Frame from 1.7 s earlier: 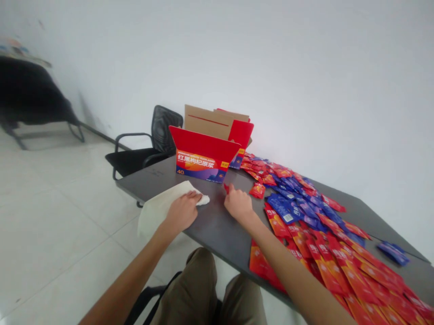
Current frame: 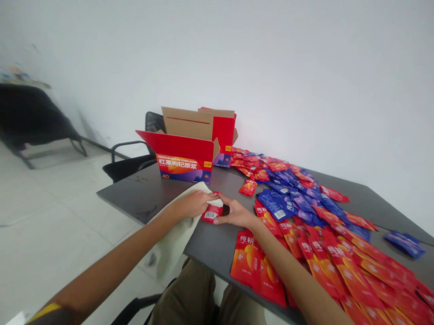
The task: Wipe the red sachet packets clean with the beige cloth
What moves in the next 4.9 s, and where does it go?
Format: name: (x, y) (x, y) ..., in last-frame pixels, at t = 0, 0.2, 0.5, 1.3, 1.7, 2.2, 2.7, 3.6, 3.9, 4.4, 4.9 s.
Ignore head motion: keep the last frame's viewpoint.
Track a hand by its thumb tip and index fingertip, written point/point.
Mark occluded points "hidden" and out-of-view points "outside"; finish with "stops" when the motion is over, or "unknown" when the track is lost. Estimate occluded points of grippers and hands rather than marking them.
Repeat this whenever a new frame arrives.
beige cloth: (175, 231) (172, 230) (172, 233) (176, 231) (176, 231) (172, 229) (170, 222) stops
red sachet packet: (212, 211) (218, 203) (214, 212) (215, 212) (214, 212) (214, 210) (215, 204) stops
left hand: (206, 206)/(222, 202) (208, 216)/(224, 211) (208, 211)/(224, 206) (206, 212)/(223, 206) (206, 211)/(221, 205) (206, 215)/(221, 209) stops

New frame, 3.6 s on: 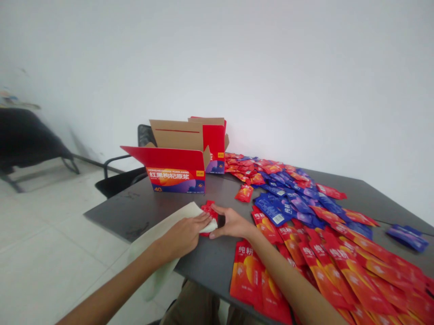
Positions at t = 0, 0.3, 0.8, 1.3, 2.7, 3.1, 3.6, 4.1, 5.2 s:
beige cloth: (163, 235) (165, 235) (165, 239) (165, 235) (170, 245) (170, 245) (171, 245) (166, 243) (171, 242)
left hand: (198, 229)/(214, 217) (201, 228)/(217, 217) (203, 231)/(219, 219) (202, 228)/(217, 217) (200, 220)/(213, 210) (199, 220)/(212, 210) (202, 221)/(214, 212) (208, 226)/(220, 219) (202, 220)/(215, 211)

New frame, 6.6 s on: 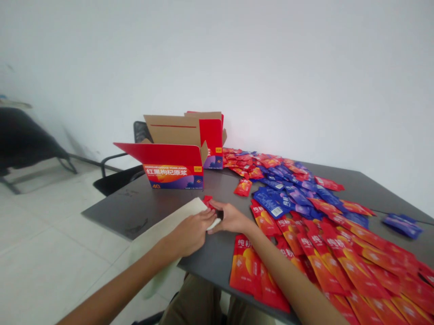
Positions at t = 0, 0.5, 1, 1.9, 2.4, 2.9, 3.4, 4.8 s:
red sachet packet: (210, 206) (209, 204) (209, 213) (207, 216) (207, 216) (208, 215) (209, 205) (206, 215)
left hand: (204, 223)/(218, 212) (204, 222)/(217, 212) (204, 218)/(216, 208) (200, 214)/(213, 204) (201, 213)/(212, 203) (202, 219)/(214, 206) (206, 221)/(219, 211) (198, 215)/(209, 204)

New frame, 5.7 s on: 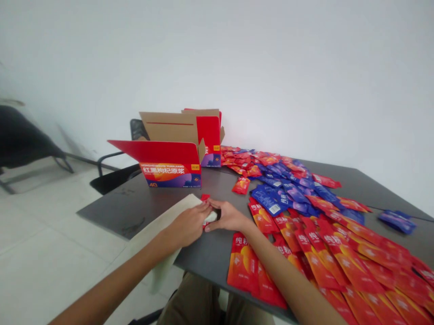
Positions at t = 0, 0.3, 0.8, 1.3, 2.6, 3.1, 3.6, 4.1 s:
beige cloth: (163, 231) (169, 234) (164, 230) (165, 229) (170, 234) (158, 236) (139, 233) (138, 232)
red sachet packet: (206, 207) (205, 214) (207, 204) (206, 201) (206, 212) (201, 212) (200, 201) (218, 208)
left hand: (202, 218)/(214, 206) (200, 213)/(212, 202) (203, 219)/(216, 207) (203, 221)/(215, 208) (200, 213)/(211, 201) (176, 200)/(186, 192) (163, 213)/(174, 199) (162, 213)/(173, 201)
right hand: (207, 231)/(200, 204) (206, 230)/(201, 203) (207, 231)/(201, 204) (207, 232)/(200, 205) (206, 230)/(201, 205) (206, 230)/(205, 198) (187, 215)/(197, 205) (207, 203)/(211, 199)

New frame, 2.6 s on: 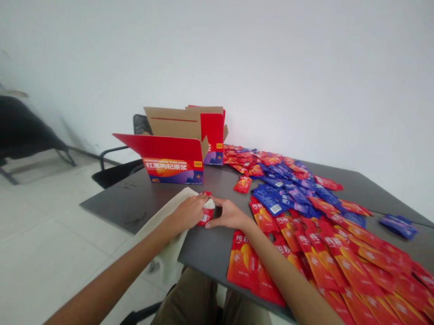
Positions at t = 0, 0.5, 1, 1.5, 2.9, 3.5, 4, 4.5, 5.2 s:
beige cloth: (170, 233) (158, 235) (138, 231) (138, 229) (141, 220) (136, 226) (138, 221) (137, 221) (139, 228)
red sachet packet: (206, 212) (201, 211) (201, 200) (219, 208) (366, 258) hidden hidden hidden hidden
red sachet packet: hidden hidden hidden hidden hidden hidden hidden (260, 172) (208, 203)
left hand: (200, 213)/(212, 201) (177, 199)/(187, 191) (163, 212)/(174, 198) (162, 212)/(173, 200) (164, 209)/(169, 200) (163, 212)/(172, 201) stops
right hand: (206, 230)/(202, 204) (207, 229)/(205, 198) (187, 214)/(197, 205) (208, 202)/(211, 199) (375, 244)/(371, 233) (292, 185)/(290, 181) unknown

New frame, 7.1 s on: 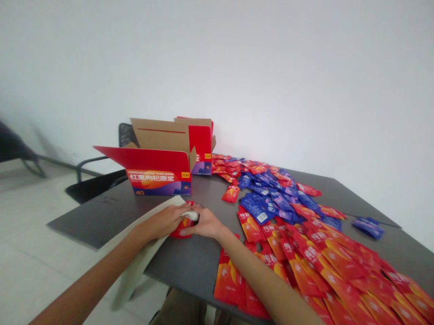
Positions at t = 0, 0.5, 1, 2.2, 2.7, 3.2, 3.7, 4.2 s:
beige cloth: (141, 244) (139, 241) (136, 241) (135, 249) (127, 251) (127, 245) (135, 237) (137, 236)
red sachet packet: (183, 226) (183, 225) (185, 224) (185, 224) (183, 225) (187, 218) (188, 212) (189, 212)
left hand: (184, 217)/(199, 209) (182, 219)/(197, 209) (179, 223)/(194, 212) (183, 219)/(198, 208) (183, 222)/(196, 212) (181, 228)/(197, 217) (179, 231)/(195, 219) (177, 232)/(195, 218)

